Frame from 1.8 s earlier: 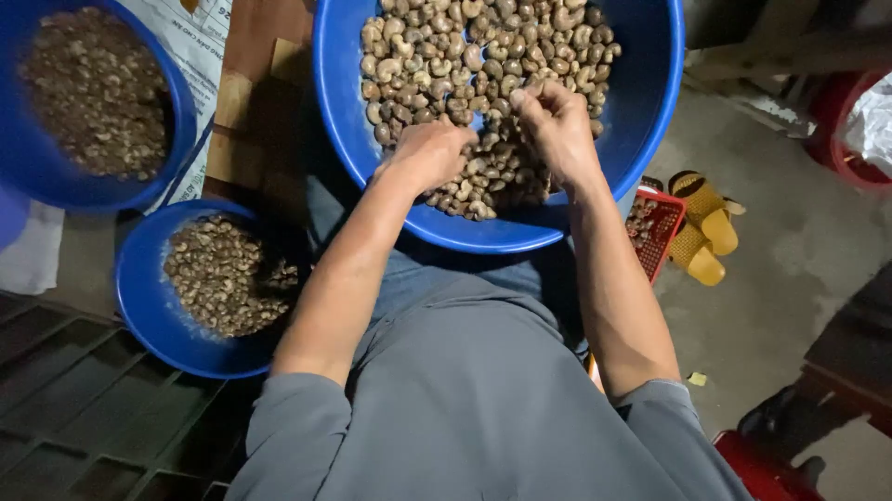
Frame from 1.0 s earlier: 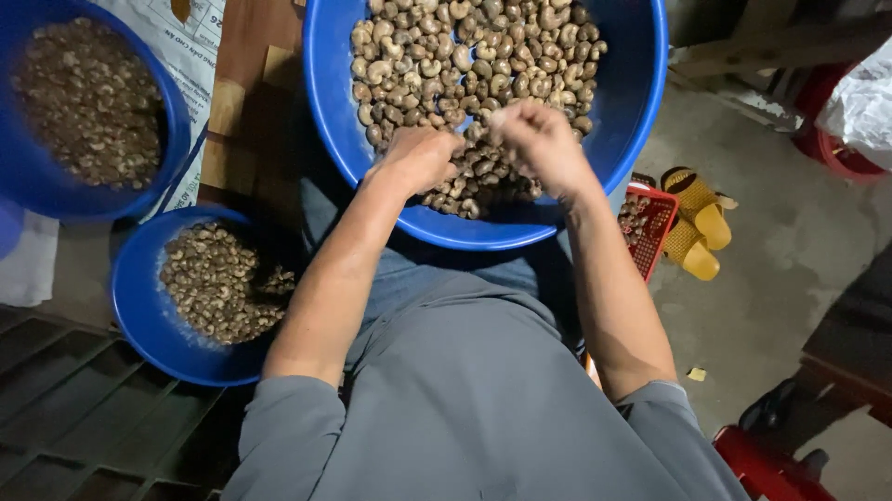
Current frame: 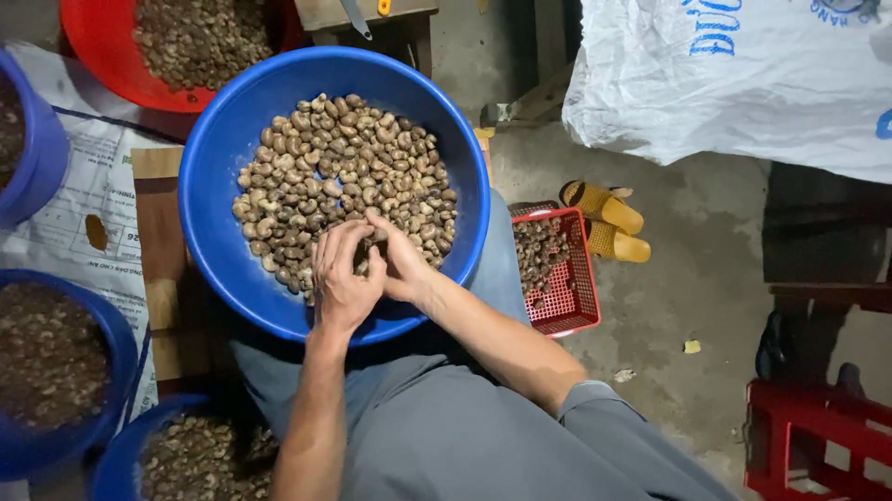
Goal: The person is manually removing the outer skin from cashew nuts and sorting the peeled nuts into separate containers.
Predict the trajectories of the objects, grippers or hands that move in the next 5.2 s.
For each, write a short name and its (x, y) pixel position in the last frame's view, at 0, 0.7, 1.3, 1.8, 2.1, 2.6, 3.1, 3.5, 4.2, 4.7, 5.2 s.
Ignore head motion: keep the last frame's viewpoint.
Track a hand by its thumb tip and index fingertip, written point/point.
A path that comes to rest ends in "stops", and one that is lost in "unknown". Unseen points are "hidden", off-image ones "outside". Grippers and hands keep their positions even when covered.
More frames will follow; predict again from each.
handful of cashew nuts: (371, 250) (544, 226) hidden hidden hidden hidden hidden hidden hidden hidden hidden
handful of cashew nuts: hidden hidden hidden hidden hidden (408, 202) hidden hidden hidden hidden (386, 206)
left hand: (375, 247)/(374, 229) (356, 271)/(356, 262) (365, 260)/(370, 249) (386, 257)/(381, 251) (360, 242)/(359, 240) (371, 250)/(388, 243) (357, 212)/(357, 208) (361, 204)/(361, 199) (372, 229)/(371, 225) (366, 229)/(361, 229) (321, 199)/(333, 196)
right hand: (370, 212)/(354, 229) (565, 196)/(540, 204) (544, 272)/(554, 244) (444, 194)/(441, 182) (405, 237)/(399, 222) (399, 188)/(391, 178) (403, 235)/(409, 227) (403, 242)/(410, 225) (384, 182)/(392, 202) (394, 230)/(387, 219) (377, 184)/(365, 184)

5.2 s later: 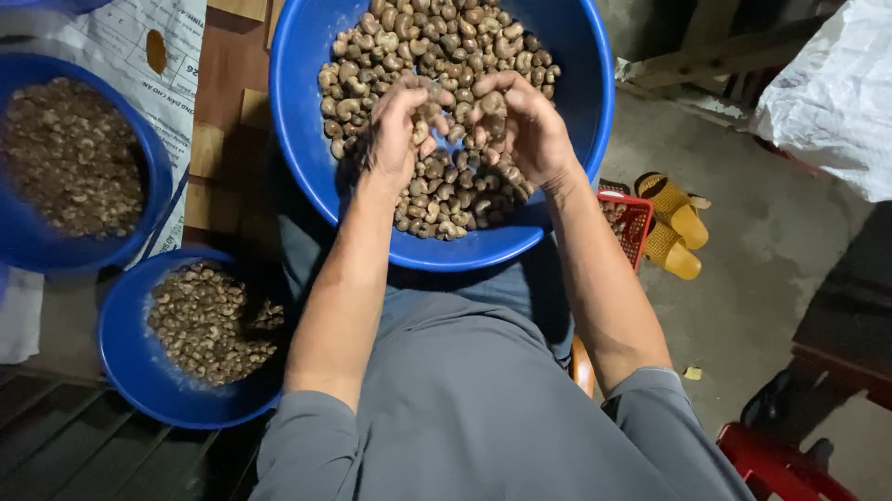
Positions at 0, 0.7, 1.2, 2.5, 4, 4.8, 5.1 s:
handful of cashew nuts: (499, 125) (517, 117) (529, 112) (528, 110) (464, 159) (619, 185) (628, 252)
left hand: (424, 92)/(437, 93) (452, 143)/(447, 126) (446, 159)/(445, 172) (448, 132)/(445, 152) (463, 113)/(463, 102) (439, 95)/(433, 59) (458, 121)/(465, 115)
right hand: (502, 96)/(484, 91) (478, 156)/(480, 148) (538, 84)/(520, 69) (536, 61)/(521, 76) (469, 92)/(440, 120) (635, 150)/(612, 153) (649, 232)/(637, 236)

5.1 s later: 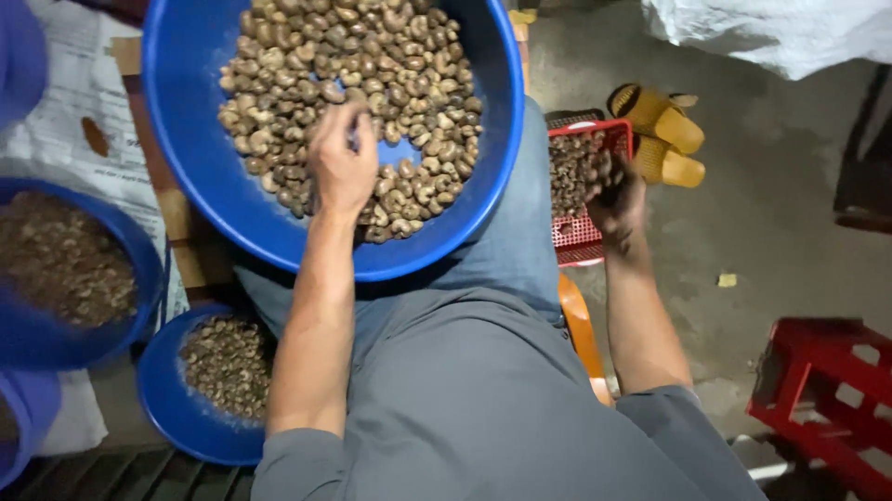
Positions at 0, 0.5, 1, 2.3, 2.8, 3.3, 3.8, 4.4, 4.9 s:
handful of cashew nuts: hidden hidden hidden hidden (460, 106) (428, 128) hidden hidden hidden
left hand: (362, 116)/(367, 108) (430, 180)/(431, 168) (403, 159)/(399, 148) (437, 179)/(425, 164) (431, 178)/(434, 173) (407, 153)/(402, 148) (374, 120)/(376, 126) (399, 164)/(382, 156) (362, 116)/(364, 117)
right hand: (622, 153)/(611, 160) (596, 175)/(606, 180) (450, 153)/(439, 145) (438, 118)/(436, 89) (458, 76)/(449, 72) (425, 129)/(425, 119) (427, 132)/(428, 110) (431, 64)/(445, 98) (424, 121)/(434, 112)

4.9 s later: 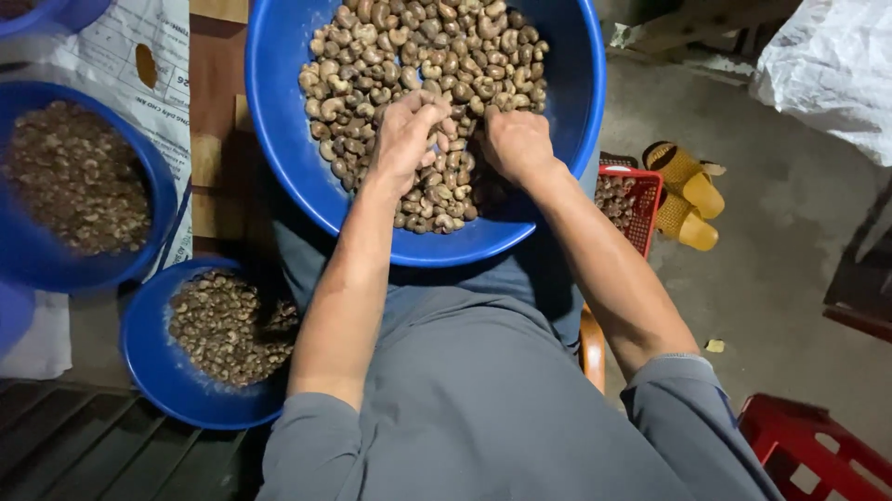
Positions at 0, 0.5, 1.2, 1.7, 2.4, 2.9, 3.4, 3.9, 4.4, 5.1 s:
handful of cashew nuts: hidden (536, 109) (529, 106) (524, 103) (530, 93) (535, 85) hidden hidden hidden (456, 137)
left hand: (445, 111)/(447, 112) (458, 136)/(467, 121) (450, 154)/(446, 142) (448, 100)/(460, 106) (429, 102)/(430, 95) (441, 119)/(434, 111) (442, 121)/(430, 109) (444, 129)/(433, 111) (449, 110)/(429, 101) (421, 83)/(419, 92)
right hand: (491, 131)/(502, 124) (543, 66)/(531, 92) (478, 146)/(486, 126) (536, 59)/(511, 68) (483, 113)/(484, 94) (555, 35)/(528, 48) (483, 98)/(489, 81) (480, 114)/(486, 97) (480, 124)/(475, 109) (448, 108)/(436, 114)

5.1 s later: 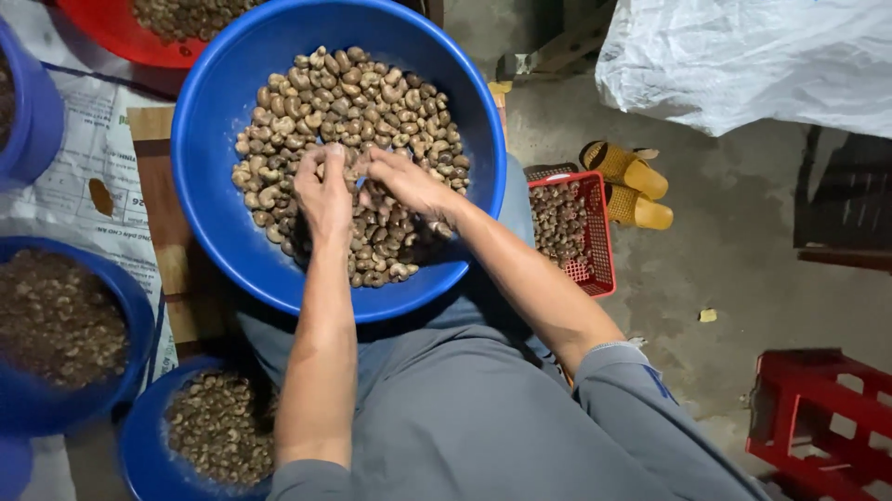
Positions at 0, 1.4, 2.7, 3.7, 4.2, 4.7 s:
handful of cashew nuts: (379, 188) (375, 175) (573, 240) hidden hidden hidden
left hand: (336, 150)/(339, 157) (352, 171)/(305, 122) (371, 171)/(367, 160) (374, 195)/(374, 185) (367, 188)/(368, 175) (426, 189)/(435, 161)
right hand: (363, 165)/(356, 173) (373, 131)/(369, 164) (560, 244)/(579, 220) (435, 206)/(430, 203) (413, 163)/(409, 151) (489, 113)/(473, 132)

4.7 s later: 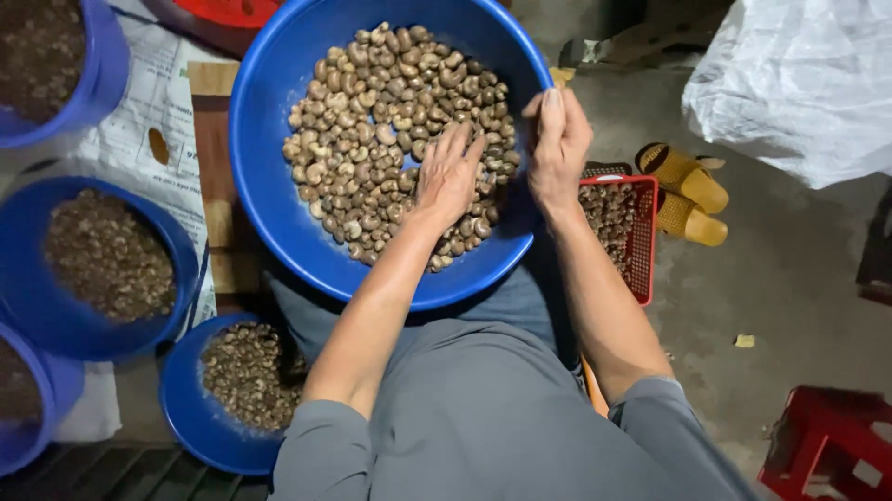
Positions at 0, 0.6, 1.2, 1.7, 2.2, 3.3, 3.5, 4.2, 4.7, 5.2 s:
left hand: (465, 166)/(479, 138) (458, 158)/(459, 153) (407, 218)/(414, 199) (422, 236)/(428, 216) (424, 243)/(430, 222) (410, 248)/(414, 232) (412, 246)/(417, 230) (402, 227)/(417, 225) (477, 200)/(458, 187) (443, 184)/(439, 186)
right hand: (552, 95)/(530, 114) (550, 114)/(538, 110) (481, 148)/(475, 141) (472, 142)/(472, 132) (475, 222)/(486, 222) (505, 162)/(515, 138) (494, 175)/(503, 157) (491, 133)/(498, 122) (574, 107)/(561, 137) (493, 179)/(500, 172)

